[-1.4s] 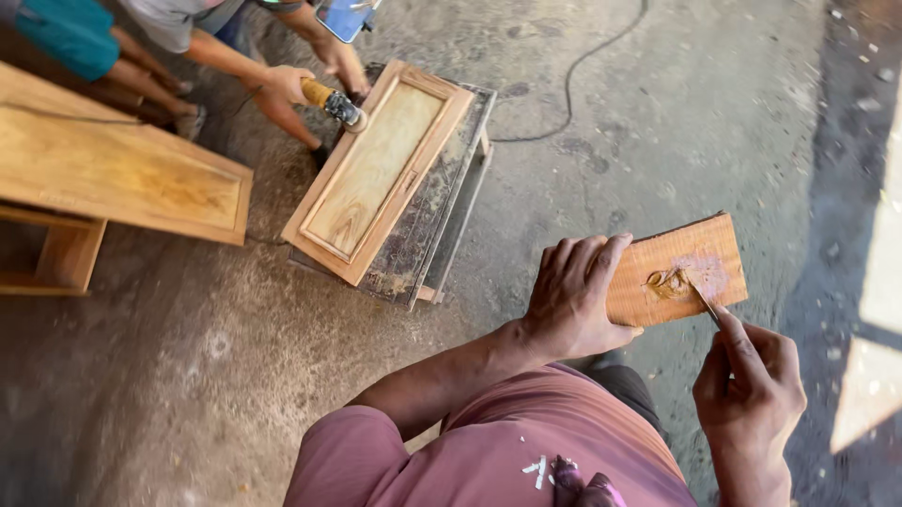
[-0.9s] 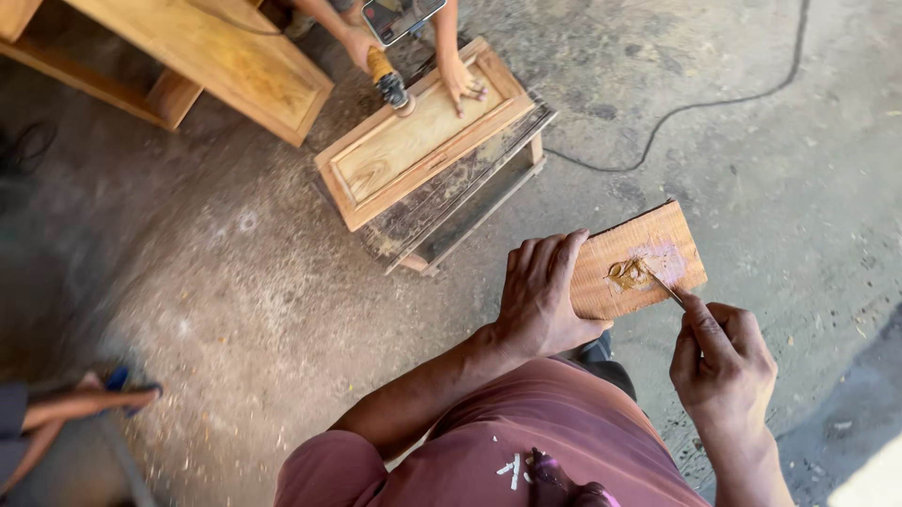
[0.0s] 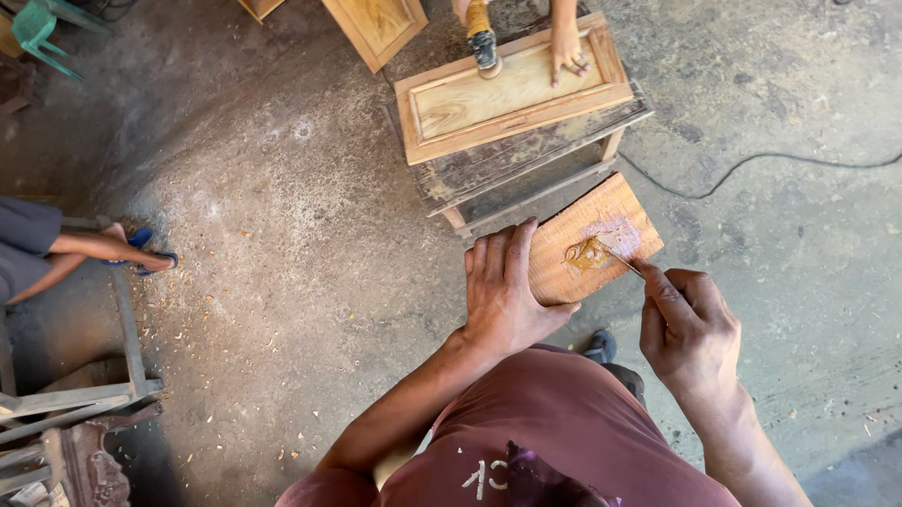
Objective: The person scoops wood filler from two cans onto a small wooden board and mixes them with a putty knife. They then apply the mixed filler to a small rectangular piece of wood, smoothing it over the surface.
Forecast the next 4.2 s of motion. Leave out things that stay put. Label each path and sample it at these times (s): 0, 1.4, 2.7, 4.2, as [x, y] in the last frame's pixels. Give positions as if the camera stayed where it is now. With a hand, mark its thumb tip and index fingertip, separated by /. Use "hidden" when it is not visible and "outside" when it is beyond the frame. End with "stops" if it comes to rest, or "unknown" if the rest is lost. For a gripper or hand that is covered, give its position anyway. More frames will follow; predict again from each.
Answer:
small wooden mixing board with filler: [592, 242] [143, 174] outside outside
narrow metal putty knife: [629, 265] [155, 164] outside outside
left hand: [570, 307]/[527, 220] [187, 216]/[91, 193] outside outside
right hand: [656, 292]/[640, 265] [183, 158]/[155, 154] outside outside

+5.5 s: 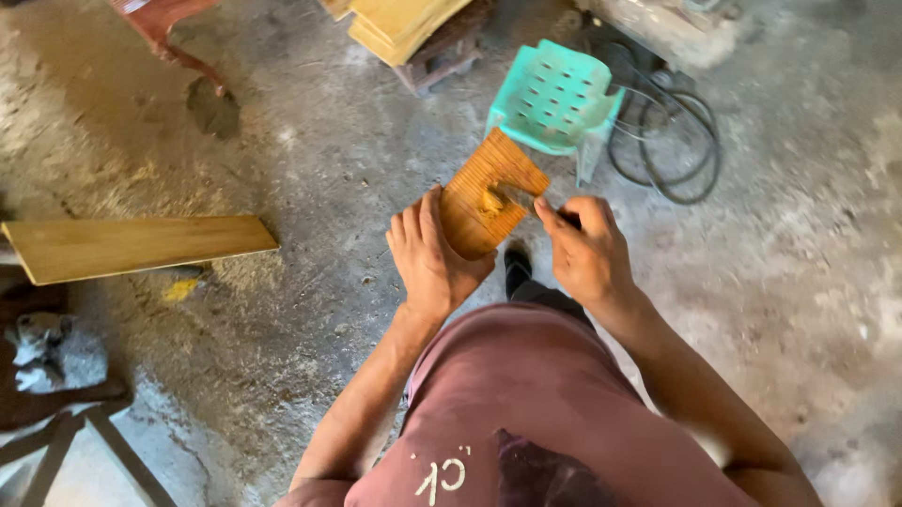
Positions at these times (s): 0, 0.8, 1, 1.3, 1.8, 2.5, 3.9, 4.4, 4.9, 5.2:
small wooden mixing board with filler: [490, 194] outside outside outside outside outside outside outside outside outside
narrow metal putty knife: [533, 206] outside outside outside outside outside outside outside outside outside
left hand: [484, 249]/[437, 188] outside outside outside outside outside outside outside outside outside
right hand: [556, 220]/[537, 199] outside outside outside outside outside outside outside outside outside

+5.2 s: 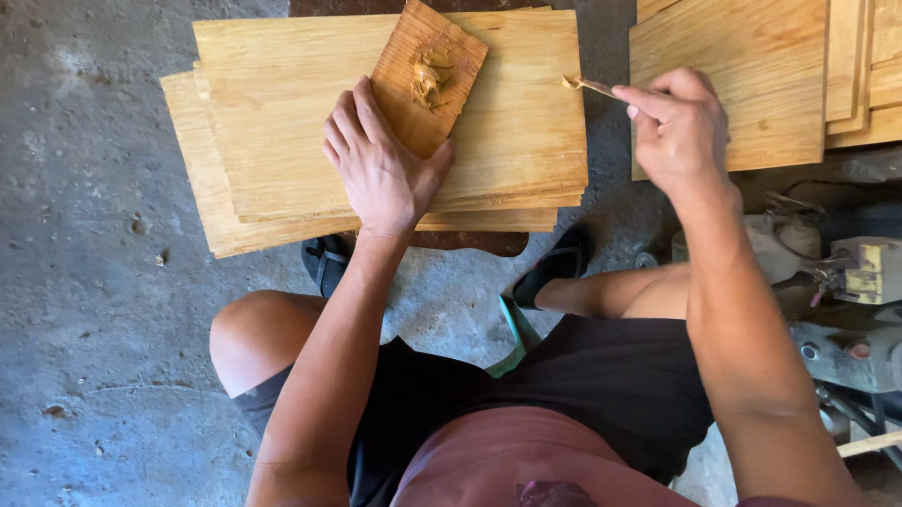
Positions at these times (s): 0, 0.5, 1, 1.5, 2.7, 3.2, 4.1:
small wooden mixing board with filler: [426, 79] [425, 79] [429, 80] [424, 80] [413, 77] [396, 72] [410, 78]
narrow metal putty knife: [602, 89] [595, 100] [564, 98] [553, 105] [540, 93] [530, 106] [612, 93]
left hand: [444, 145]/[359, 79] [444, 146]/[359, 78] [445, 145]/[360, 78] [447, 145]/[358, 76] [441, 137]/[339, 82] [432, 133]/[327, 86] [436, 142]/[341, 83]
right hand: [629, 109]/[612, 99] [618, 115]/[602, 100] [584, 126]/[577, 104] [568, 132]/[567, 108] [552, 119]/[551, 95] [551, 127]/[549, 108] [629, 112]/[620, 93]

